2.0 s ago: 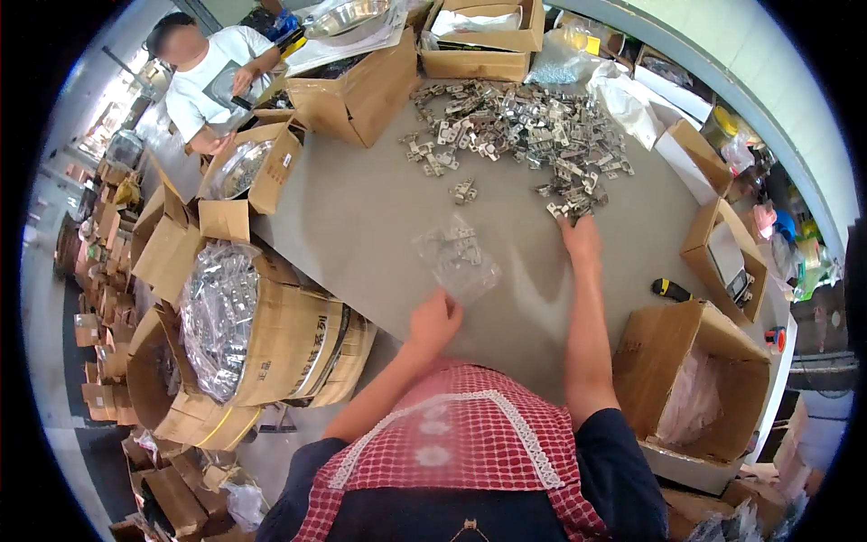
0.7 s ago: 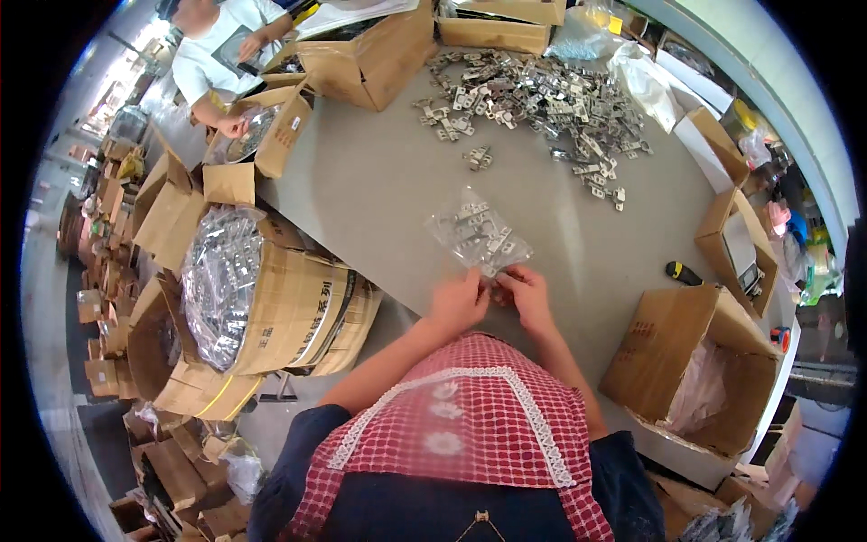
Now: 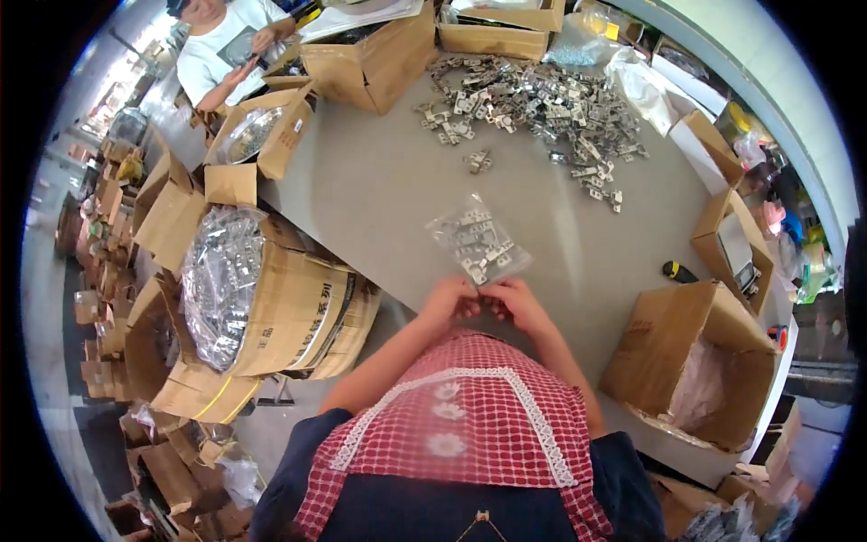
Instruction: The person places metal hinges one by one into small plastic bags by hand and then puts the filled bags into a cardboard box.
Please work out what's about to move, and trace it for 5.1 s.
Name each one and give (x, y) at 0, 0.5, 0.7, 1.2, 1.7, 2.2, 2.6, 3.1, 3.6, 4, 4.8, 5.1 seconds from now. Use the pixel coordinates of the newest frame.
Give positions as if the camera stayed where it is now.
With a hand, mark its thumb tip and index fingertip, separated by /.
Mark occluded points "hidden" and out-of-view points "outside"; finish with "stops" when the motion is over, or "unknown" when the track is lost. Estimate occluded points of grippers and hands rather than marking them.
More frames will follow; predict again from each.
clear plastic zip bag: (478, 241) (474, 250) (464, 254) (156, 343) hidden hidden hidden hidden hidden hidden hidden hidden
clear plastic zip bag: hidden hidden hidden hidden hidden (715, 361) (550, 285) (501, 245) (489, 267) (479, 270) (468, 298) (473, 243)
metal hinge: (488, 260) (482, 263) (466, 254) hidden hidden hidden hidden hidden hidden hidden hidden hidden
left hand: (473, 290)/(475, 295) (457, 289)/(456, 294) (421, 283)/(417, 291) (153, 361)/(158, 367) (284, 290)/(289, 287) (365, 259)/(367, 250) (516, 282)/(534, 268) (492, 288)/(499, 248) (503, 301)/(513, 264) (506, 286)/(504, 286) (513, 294)/(510, 307) (493, 275)/(484, 275)
right hand: (485, 287)/(482, 295) (493, 275)/(495, 282) (531, 266)/(531, 272) (731, 337)/(738, 322) (699, 289)/(706, 280) (744, 338)/(755, 327) (586, 277)/(587, 266) (500, 274)/(505, 259) (520, 282)/(522, 280) (513, 305)/(515, 304) (519, 300)/(516, 312) (542, 273)/(545, 263)

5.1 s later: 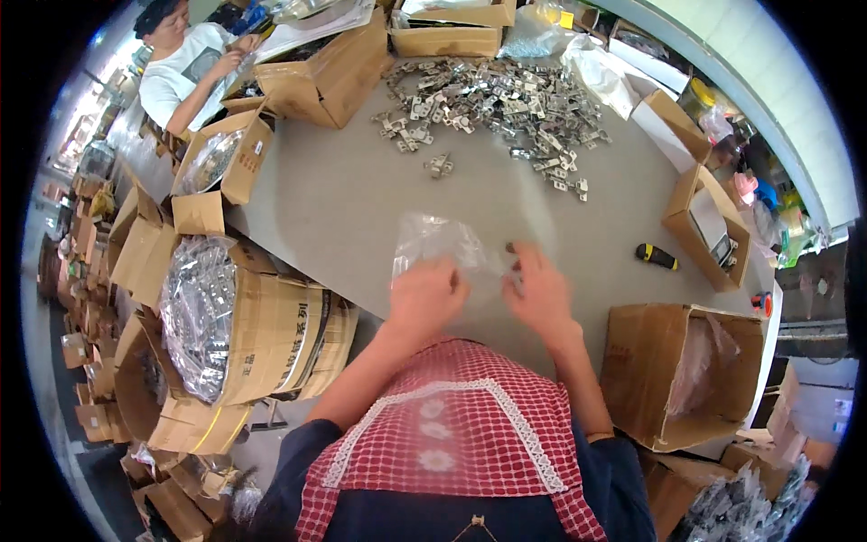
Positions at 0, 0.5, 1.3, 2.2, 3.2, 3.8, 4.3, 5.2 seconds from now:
clear plastic zip bag: (439, 249) (431, 229) (424, 223) (447, 215) (449, 227) (446, 231) (442, 228) (429, 223)
metal hinge: (574, 187) (574, 187) (478, 282) (453, 207) (445, 220) (443, 223) (452, 226) (421, 203)
metal hinge: hidden hidden hidden (539, 182) (537, 256) (469, 283) (448, 255) (430, 219)
left hand: (462, 280)/(453, 281) (440, 257)/(434, 250) (432, 272)/(434, 251) (447, 264)/(439, 241) (435, 269)/(427, 254) (436, 267)/(427, 265) (446, 279)/(436, 273) (437, 273)/(428, 269)
right hand: (512, 272)/(514, 261) (533, 227)/(535, 209) (500, 274)/(504, 283) (531, 196)/(530, 185) (550, 256)/(548, 241) (481, 305)/(496, 302) (467, 280)/(462, 270) (560, 173)/(570, 169)

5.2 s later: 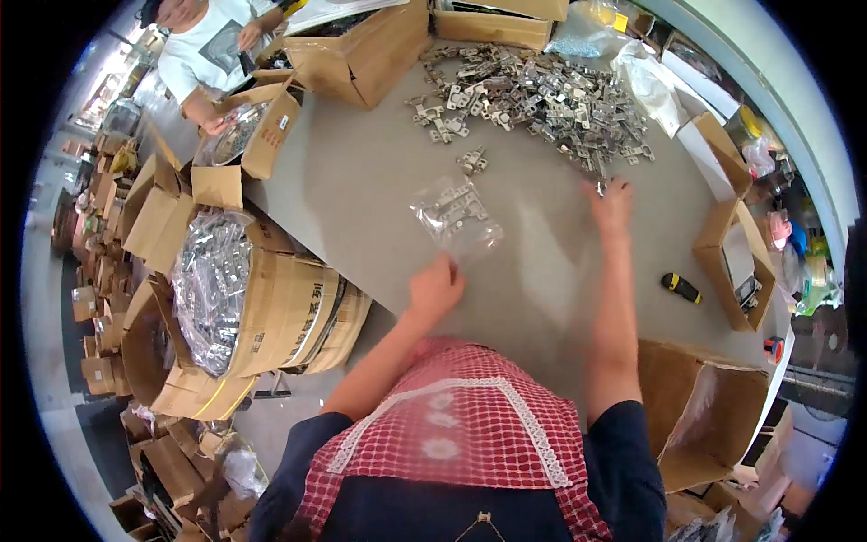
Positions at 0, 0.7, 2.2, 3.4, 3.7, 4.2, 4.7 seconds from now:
clear plastic zip bag: (457, 221) (458, 223) (461, 236) (279, 324) hidden hidden hidden
clear plastic zip bag: hidden hidden hidden hidden hidden (303, 337) (342, 358)
metal hinge: (600, 182) (563, 263) (469, 246) hidden hidden hidden hidden
left hand: (459, 273)/(450, 268) (459, 274)/(449, 269) (464, 285)/(466, 291) (250, 305)/(253, 322) (176, 358)/(184, 364) (284, 363)/(297, 374) (322, 358)/(330, 368)
right hand: (598, 186)/(609, 183) (561, 278)/(577, 284) (489, 287)/(487, 290) (654, 323)/(656, 315) (612, 318)/(614, 306) (331, 355)/(309, 343) (366, 355)/(354, 351)

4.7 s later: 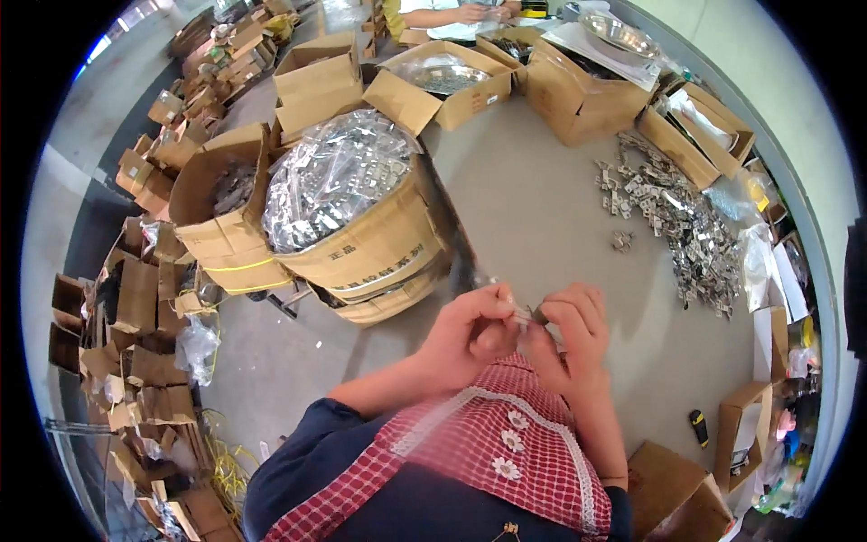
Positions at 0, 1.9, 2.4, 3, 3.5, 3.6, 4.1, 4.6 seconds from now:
clear plastic zip bag: hidden hidden hidden (660, 397) (626, 319) (619, 311) (615, 329) (590, 353)
open cardboard box of empty plastic bags: (676, 496) (699, 465) (698, 476) stops
left hand: (503, 304)/(502, 317) (485, 231)/(492, 232) (527, 267)/(530, 262) (628, 379)/(653, 346) (638, 328)/(641, 325) (634, 320)/(637, 317) (599, 291)/(601, 258) (607, 356)/(596, 361)
right hand: (538, 326)/(545, 316) (742, 433)/(727, 429) (685, 458)/(684, 453) (700, 422)/(698, 412) (623, 366)/(627, 348) (614, 367)/(619, 351) (616, 361)/(612, 359) (607, 367)/(599, 374)

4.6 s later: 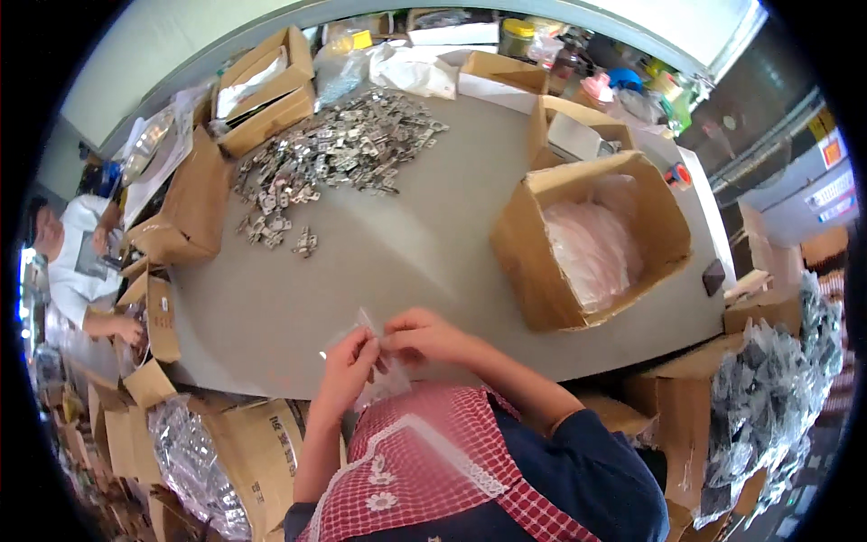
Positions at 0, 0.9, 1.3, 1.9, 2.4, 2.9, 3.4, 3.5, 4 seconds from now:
clear plastic zip bag: (366, 359) (305, 260) (305, 269) (348, 282) (332, 283) stops
metal hinge: hidden (381, 181) (380, 231) (366, 286) (333, 273) stops
metal hinge: hidden hidden hidden hidden hidden (396, 185) (394, 233) (389, 234) (387, 281)
left hand: (377, 341)/(379, 353) (323, 302)/(316, 302) (324, 311)/(316, 314) (369, 321)/(359, 319) (358, 315)/(350, 313) (353, 325)/(345, 326) stops
right hand: (387, 345)/(395, 353) (382, 214)/(385, 202) (392, 225)/(398, 229) (383, 288)/(383, 296) (369, 273)/(371, 281) (406, 186)/(408, 173) (413, 254)/(425, 243) (411, 255)/(421, 243) (404, 275)/(409, 276)

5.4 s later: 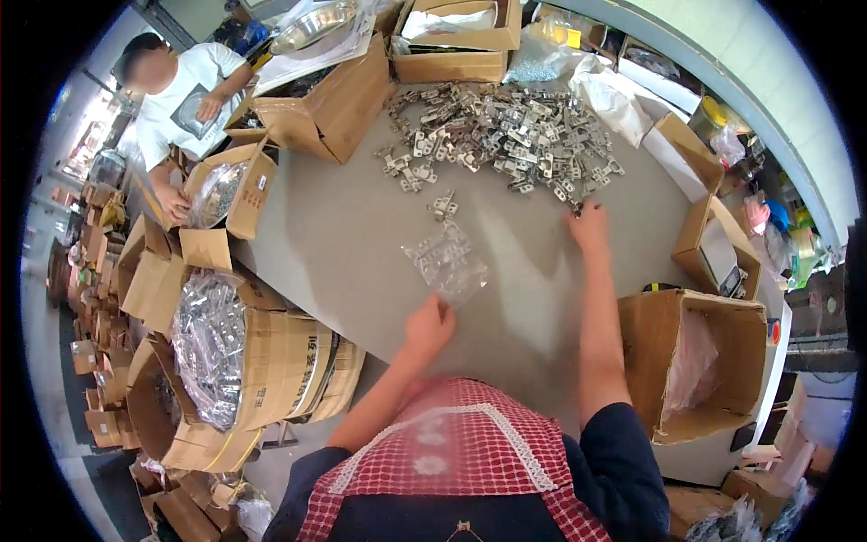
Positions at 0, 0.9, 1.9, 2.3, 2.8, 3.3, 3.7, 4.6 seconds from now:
clear plastic zip bag: (446, 262) (448, 267) (450, 267) (452, 272) (452, 271) (452, 278) (455, 280) (128, 419)
metal hinge: (448, 245) (452, 243) (451, 244) (452, 247) (446, 246) (446, 258) (444, 262) hidden
metal hinge: (442, 262) (444, 260) (445, 261) (447, 264) (446, 263) (451, 274) (455, 276) hidden
metal hinge: (577, 203) (505, 290) (467, 299) (466, 291) (455, 286) (451, 302) (448, 310) hidden
left hand: (450, 310)/(442, 307) (450, 314)/(442, 311) (451, 317)/(443, 312) (460, 323)/(454, 316) (457, 313)/(457, 321) (448, 324)/(451, 328) (454, 322)/(457, 329) (152, 404)/(155, 401)
right hand: (575, 214)/(584, 204) (515, 289)/(526, 295) (486, 303)/(482, 312) (467, 303)/(469, 313) (480, 319)/(475, 320) (458, 318)/(457, 327) (465, 317)/(465, 324) (626, 293)/(629, 284)

